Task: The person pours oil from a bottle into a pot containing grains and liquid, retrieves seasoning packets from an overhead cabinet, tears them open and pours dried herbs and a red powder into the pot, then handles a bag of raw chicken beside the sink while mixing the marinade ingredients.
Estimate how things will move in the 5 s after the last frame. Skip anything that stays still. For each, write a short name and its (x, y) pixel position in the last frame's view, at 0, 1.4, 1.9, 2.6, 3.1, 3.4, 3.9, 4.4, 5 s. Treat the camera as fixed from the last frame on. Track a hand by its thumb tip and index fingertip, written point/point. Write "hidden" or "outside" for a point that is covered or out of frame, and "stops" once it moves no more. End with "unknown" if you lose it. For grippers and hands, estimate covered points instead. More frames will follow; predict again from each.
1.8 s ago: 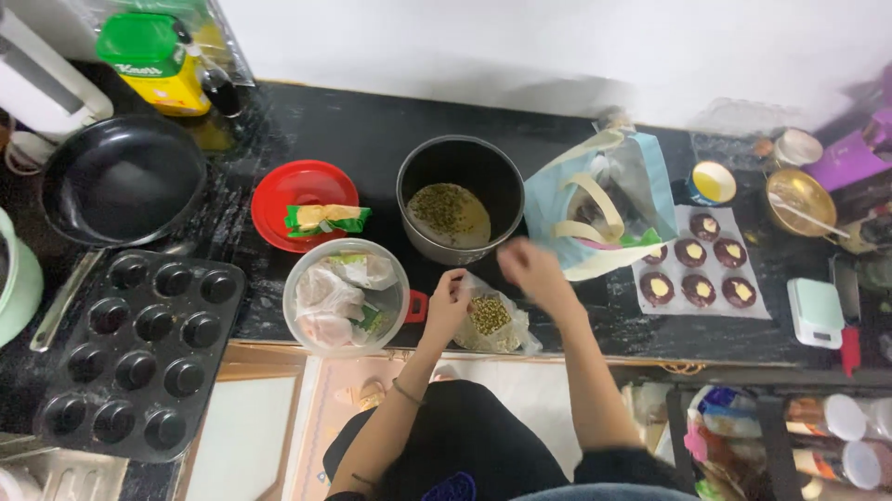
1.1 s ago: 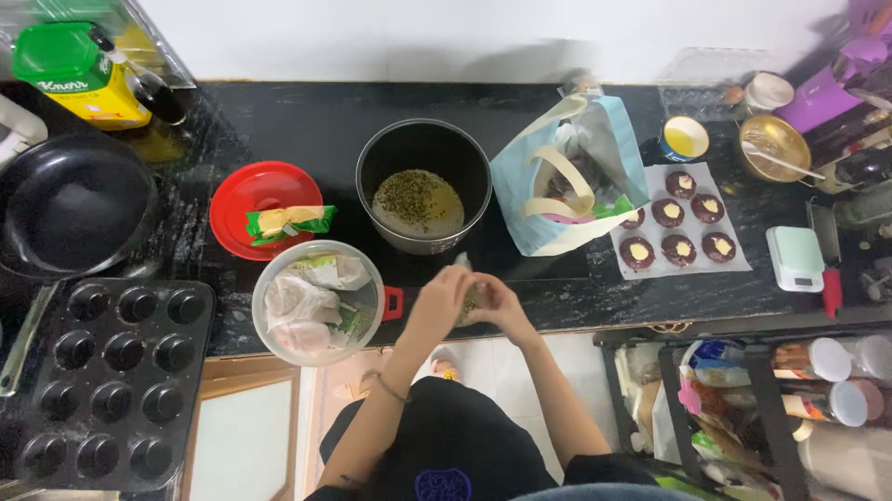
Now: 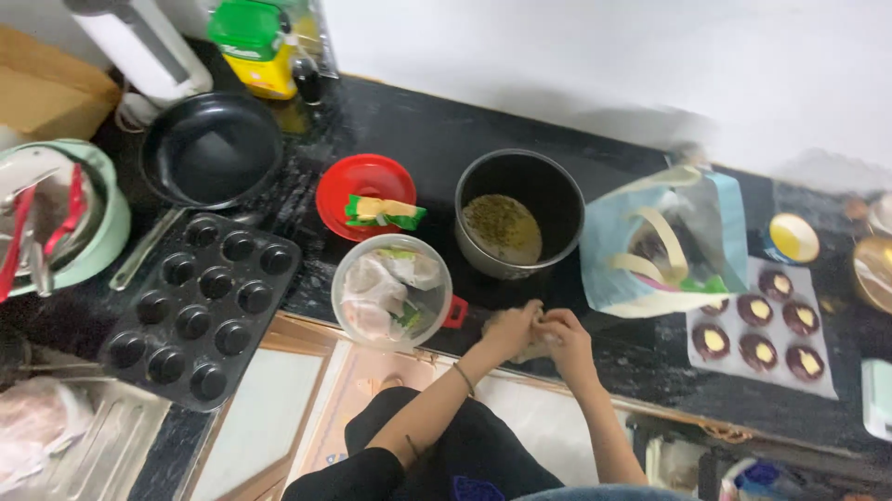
clear bag of green mung beans: (527, 341) (454, 324) (390, 322) (391, 323) (397, 322) stops
left hand: (534, 323)/(537, 300) (400, 385)/(404, 373) (328, 364)/(327, 352) (336, 350)/(336, 341) (380, 320)/(369, 317) (370, 325)/(355, 309) (379, 343)/(374, 312) (372, 341)/(360, 309) (350, 319)/(346, 307)
right hand: (546, 336)/(542, 328) (473, 325)/(475, 309) (409, 332)/(400, 325) (394, 326)/(408, 300) (379, 345)/(372, 320) (386, 311)/(369, 302) (405, 269)/(399, 257) (385, 286)/(371, 266) (386, 327)/(370, 309)

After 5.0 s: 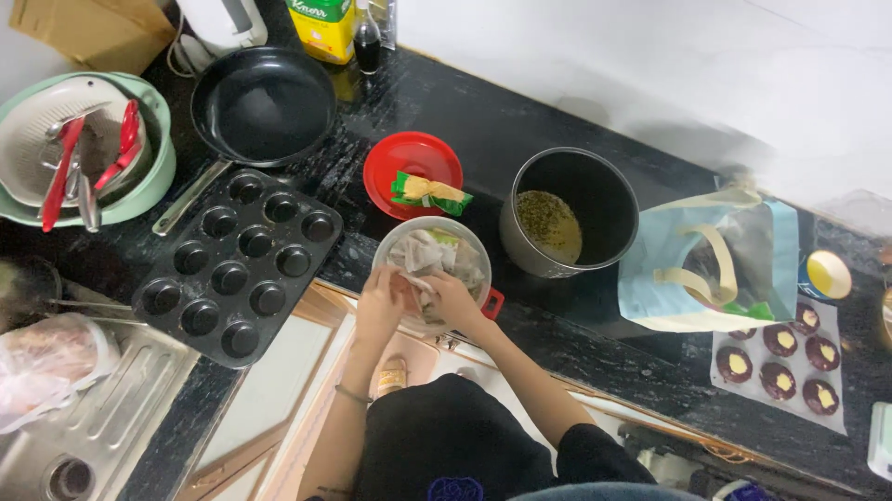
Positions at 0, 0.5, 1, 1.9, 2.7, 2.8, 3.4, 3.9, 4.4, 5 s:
white plastic bag of orange-red grains: (410, 288) (430, 280) (438, 276) (636, 309) (607, 321) (606, 324) (621, 327) (622, 337) (608, 333) (595, 327)
left hand: (401, 287)/(399, 275) (411, 297)/(406, 267) (446, 299)/(433, 287) (592, 279)/(611, 261) (574, 277)/(596, 272) (572, 296)/(588, 300) (598, 315)/(631, 274) (593, 368)/(632, 297) (628, 385)/(644, 313) (607, 360)/(617, 296)
right hand: (429, 301)/(417, 281) (456, 265)/(454, 260) (474, 246)/(464, 246) (693, 303)/(694, 299) (656, 339)/(655, 331) (637, 352)/(637, 344) (626, 344)/(623, 336) (603, 352)/(591, 339) (548, 306)/(554, 303) (585, 314)/(602, 312)

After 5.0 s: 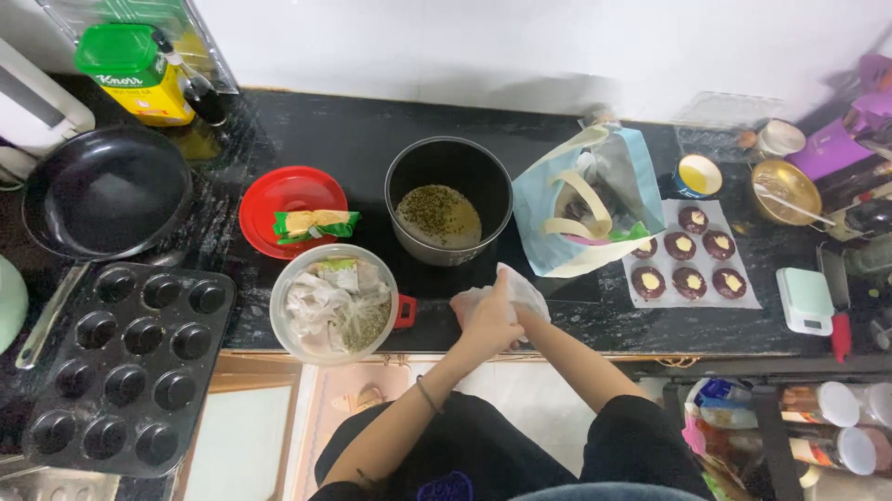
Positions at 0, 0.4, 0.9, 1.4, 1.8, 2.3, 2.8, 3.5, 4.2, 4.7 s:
white plastic bag of orange-red grains: (499, 299) (499, 283) (501, 287) (511, 292) (486, 304) (487, 293) (478, 290) (493, 309) (491, 307) (489, 303)
left hand: (516, 326)/(503, 264) (492, 296)/(475, 233) (494, 301)/(478, 231) (494, 298)/(503, 265) (454, 323)/(453, 314) (459, 291)/(471, 276) (457, 285)/(454, 269) (472, 306)/(475, 288) (471, 303)/(472, 281) (461, 292)/(437, 262)
right hand: (495, 289)/(510, 281) (482, 271)/(490, 260) (505, 301)/(504, 291) (498, 306)/(495, 303) (500, 316)/(501, 314) (476, 320)/(466, 309) (484, 285)/(487, 288) (446, 169)/(441, 171) (448, 180)/(438, 158) (539, 270)/(529, 237)

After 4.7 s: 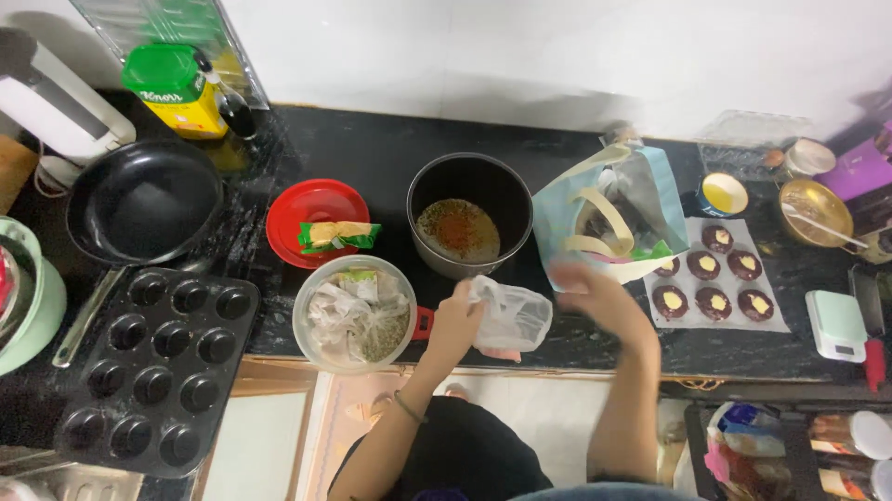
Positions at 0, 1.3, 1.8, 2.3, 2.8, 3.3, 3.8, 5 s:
white plastic bag of orange-red grains: (509, 319) (560, 380) (545, 380) (541, 381) (492, 393) (402, 427) (317, 355) (254, 372)
left hand: (482, 306)/(459, 275) (420, 379)/(434, 358) (470, 417)/(467, 368) (464, 428)/(492, 377) (441, 431)/(459, 412) (413, 463)/(402, 405) (318, 400)/(330, 371) (233, 412)/(234, 371)
right hand: (561, 289)/(551, 255) (486, 365)/(466, 361) (497, 358)/(485, 349) (489, 394)/(479, 377) (479, 412)/(472, 381) (420, 486)/(397, 443) (374, 365)/(367, 334) (342, 358)/(329, 325)

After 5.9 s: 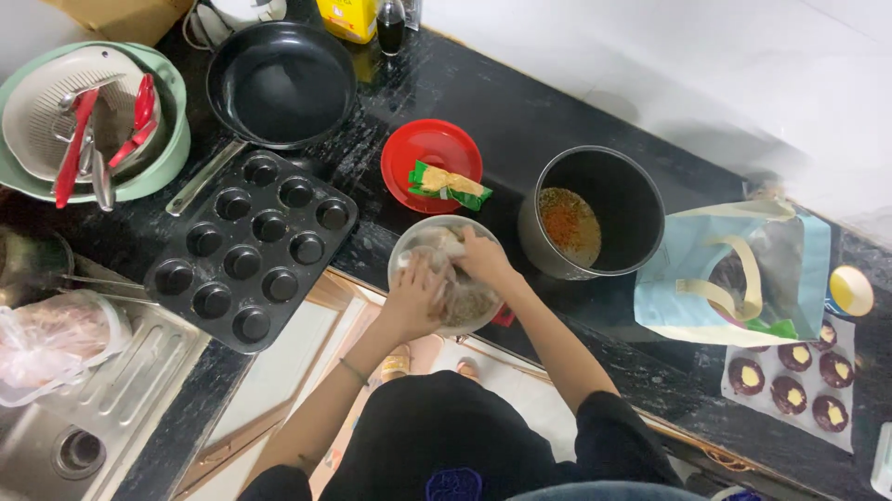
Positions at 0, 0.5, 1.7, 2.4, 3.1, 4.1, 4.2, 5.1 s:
white plastic bag of orange-red grains: (421, 267) (418, 274) (424, 280) (382, 276) (367, 275) (424, 265) (431, 268) (416, 258)
clear packet with yellow-green label: (449, 244) (465, 221) (469, 251) (469, 251) (478, 229) (482, 248) stops
left hand: (442, 305)/(442, 261) (432, 312)/(440, 284) (461, 320)/(444, 282) (379, 278)/(377, 265) (346, 268)/(345, 254) (404, 252)/(403, 240) (420, 257)/(417, 245) (399, 246)/(404, 238)
right hand: (452, 257)/(460, 230) (477, 239)/(487, 211) (423, 263)/(418, 256) (427, 287)/(418, 269) (481, 248)/(479, 219) (460, 317)/(435, 302) (469, 300)/(444, 293) (449, 279)/(436, 259)

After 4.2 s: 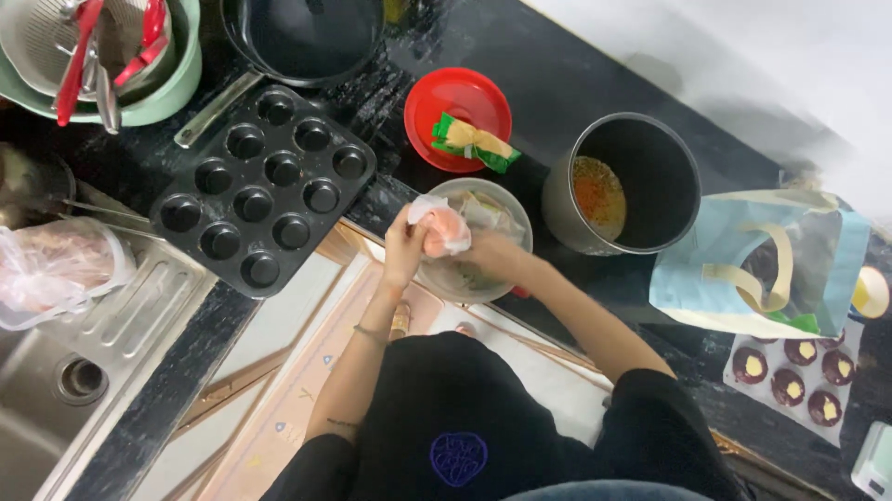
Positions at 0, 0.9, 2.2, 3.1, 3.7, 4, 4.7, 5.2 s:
white plastic bag of orange-red grains: (440, 228) (425, 219) (418, 217) (461, 240) (453, 225) (476, 263) stops
clear zip bag of pale seeds: hidden hidden hidden (553, 224) (598, 256) (607, 257) (609, 268) (627, 211)
left hand: (428, 218)/(426, 205) (407, 205)/(412, 198) (402, 201)/(420, 193) (478, 256)/(474, 240) (468, 232)/(459, 204) (548, 251)/(566, 246) (572, 284)/(589, 273) (622, 252)/(626, 240)
right hand: (473, 268)/(448, 259) (454, 245)/(443, 223) (461, 249)/(448, 251) (569, 224)/(570, 225) (623, 255)/(633, 265) (633, 260)/(644, 268) (634, 262)/(645, 272) (577, 264)/(617, 201)

